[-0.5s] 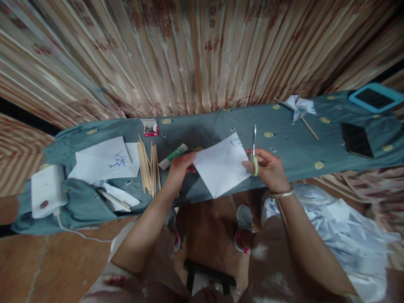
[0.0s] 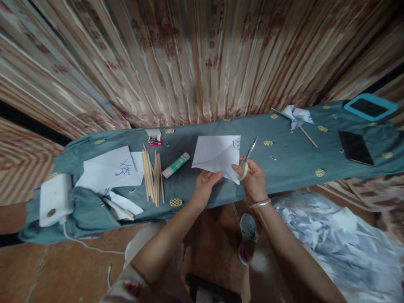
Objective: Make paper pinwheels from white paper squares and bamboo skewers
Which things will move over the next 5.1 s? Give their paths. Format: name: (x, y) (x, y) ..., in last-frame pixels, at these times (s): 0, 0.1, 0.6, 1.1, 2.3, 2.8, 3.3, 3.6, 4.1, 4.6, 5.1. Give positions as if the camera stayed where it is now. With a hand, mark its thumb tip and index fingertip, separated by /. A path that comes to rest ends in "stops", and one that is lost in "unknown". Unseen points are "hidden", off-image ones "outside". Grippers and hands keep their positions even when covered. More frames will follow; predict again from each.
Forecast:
white paper square with diagonal slits: (218, 156) (215, 157) (199, 150) (193, 144) (197, 148) (198, 148) (198, 148) (199, 148) (201, 150) (204, 152) (205, 154)
scissors with light green handles: (246, 160) (241, 162) (228, 172) (213, 198) (213, 194) (212, 194) (212, 192) (213, 191) (214, 190) (215, 190) (216, 189)
left hand: (223, 173)/(220, 167) (221, 173)/(217, 167) (203, 163)/(198, 159) (198, 159)/(192, 156) (201, 161)/(196, 159) (201, 161)/(196, 160) (201, 162)/(197, 161) (200, 164)/(197, 160) (202, 166)/(199, 163) (205, 168)/(202, 165) (207, 169)/(204, 165)
right hand: (233, 166)/(238, 160) (228, 168)/(233, 162) (221, 177)/(221, 173) (205, 205)/(205, 203) (206, 204)/(207, 201) (205, 204)/(206, 199) (205, 203)/(206, 198) (205, 203)/(207, 198) (206, 201)/(208, 197) (207, 199)/(208, 196) (208, 198)/(210, 194)

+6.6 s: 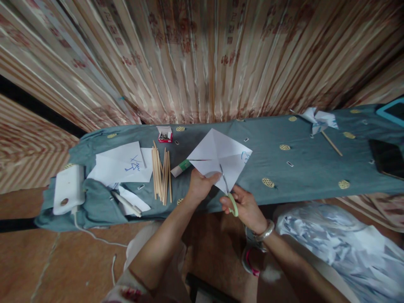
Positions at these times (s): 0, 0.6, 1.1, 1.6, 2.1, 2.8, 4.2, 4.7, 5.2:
white paper square with diagonal slits: (219, 157) (221, 158) (220, 157) (207, 149) (222, 159) (238, 173) (209, 146) stops
scissors with light green handles: (228, 192) (229, 191) (228, 191) (233, 197) (273, 166) (272, 163) (245, 171) (231, 193) (232, 191)
left hand: (220, 174)/(217, 166) (221, 174)/(217, 168) (221, 174)/(217, 169) (208, 166)/(205, 162) (215, 172)/(214, 168) (226, 182)/(224, 184) (197, 153)/(198, 149) (192, 151)/(192, 148) (194, 153)/(195, 149)
right hand: (219, 200)/(219, 193) (218, 200)/(220, 194) (219, 200)/(219, 194) (229, 206)/(227, 205) (265, 168)/(259, 166) (254, 167)/(261, 163) (243, 169)/(232, 173) (227, 202)/(220, 198) (227, 200)/(221, 199)

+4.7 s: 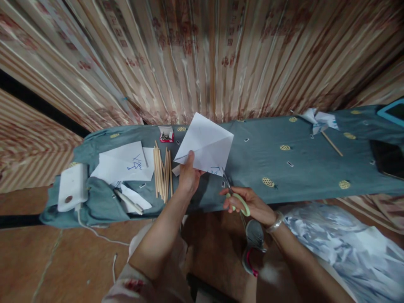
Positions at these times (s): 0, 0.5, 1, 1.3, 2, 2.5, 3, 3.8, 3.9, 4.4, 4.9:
white paper square with diagonal slits: (205, 145) (207, 145) (209, 146) (208, 146) (211, 148) (210, 148) (213, 149) (217, 152) stops
left hand: (193, 151)/(193, 147) (195, 152)/(196, 148) (197, 152)/(197, 147) (196, 152)/(197, 147) (198, 154)/(198, 150) (199, 154)/(199, 151) (201, 156)/(202, 151) (206, 156)/(204, 152) (208, 157)/(206, 154) stops
right hand: (227, 199)/(220, 196) (227, 198)/(222, 197) (228, 198)/(221, 196) (227, 199)/(222, 197) (225, 198)/(221, 196) (224, 197)/(221, 196) (225, 197)/(224, 191) (224, 197)/(227, 193) (224, 196)/(227, 193) (225, 197)/(228, 195) (223, 197)/(229, 196)

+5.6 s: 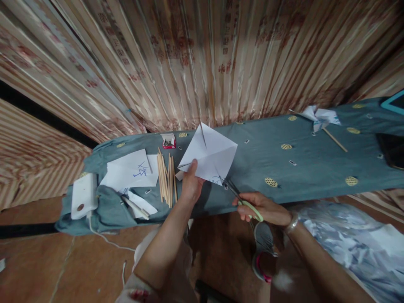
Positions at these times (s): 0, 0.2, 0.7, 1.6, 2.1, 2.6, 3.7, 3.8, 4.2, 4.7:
white paper square with diagonal slits: (208, 154) (210, 159) (229, 180) (227, 164) (208, 157) (202, 155) (209, 156) stops
scissors with light green handles: (239, 199) (256, 191) (267, 171) (260, 167) (241, 181) (239, 199) (239, 196) stops
left hand: (198, 159)/(196, 155) (198, 162)/(196, 158) (217, 174)/(216, 172) (234, 178)/(229, 168) (213, 171)/(210, 161) (209, 169)/(200, 155) (215, 171)/(207, 157) stops
right hand: (234, 211)/(235, 208) (251, 199)/(248, 198) (253, 182)/(256, 172) (243, 171)/(247, 167) (234, 183)/(231, 182) (233, 207)/(231, 207) stops

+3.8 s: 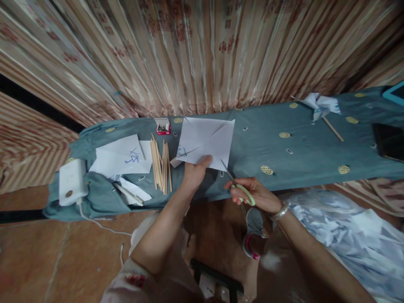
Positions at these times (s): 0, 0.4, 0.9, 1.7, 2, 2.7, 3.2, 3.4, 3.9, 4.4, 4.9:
white paper square with diagonal slits: (206, 142) (206, 141) (206, 141) (211, 145) (211, 145) (218, 146) (219, 146) stops
left hand: (211, 158)/(203, 144) (211, 157)/(205, 144) (212, 157)/(203, 142) (216, 159)/(206, 143) (217, 159)/(207, 144) (220, 161)/(214, 151) (222, 162)/(216, 153) stops

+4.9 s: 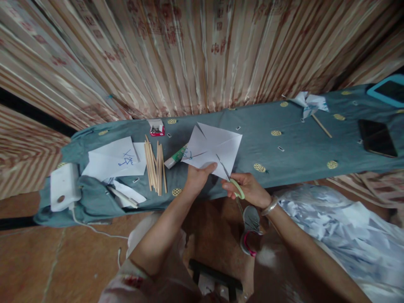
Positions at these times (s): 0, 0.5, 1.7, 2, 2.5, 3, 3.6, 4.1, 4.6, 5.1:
white paper square with diagonal slits: (212, 149) (206, 145) (223, 157) stops
scissors with light green handles: (230, 178) (254, 176) (259, 147) stops
green and white glue stick: (176, 157) (176, 157) (176, 157) (176, 157) (176, 157) (176, 157) (181, 155) (211, 162) (225, 163) (238, 155)
left hand: (217, 164)/(210, 153) (210, 159)/(204, 150) (218, 169)/(223, 162) (221, 169)/(223, 161) (221, 169)/(223, 161) (222, 170)/(224, 162) (176, 162)/(176, 153) (208, 166)/(210, 165) (222, 168)/(215, 168) (187, 158)/(193, 149)
right hand: (220, 188)/(224, 189) (249, 180)/(252, 174) (260, 149)/(263, 146) (226, 153)/(227, 152) (236, 151)/(235, 152) (252, 147)/(249, 147) (249, 150)/(247, 148) (221, 165)/(218, 162) (228, 160)/(226, 165) (239, 150)/(236, 154)

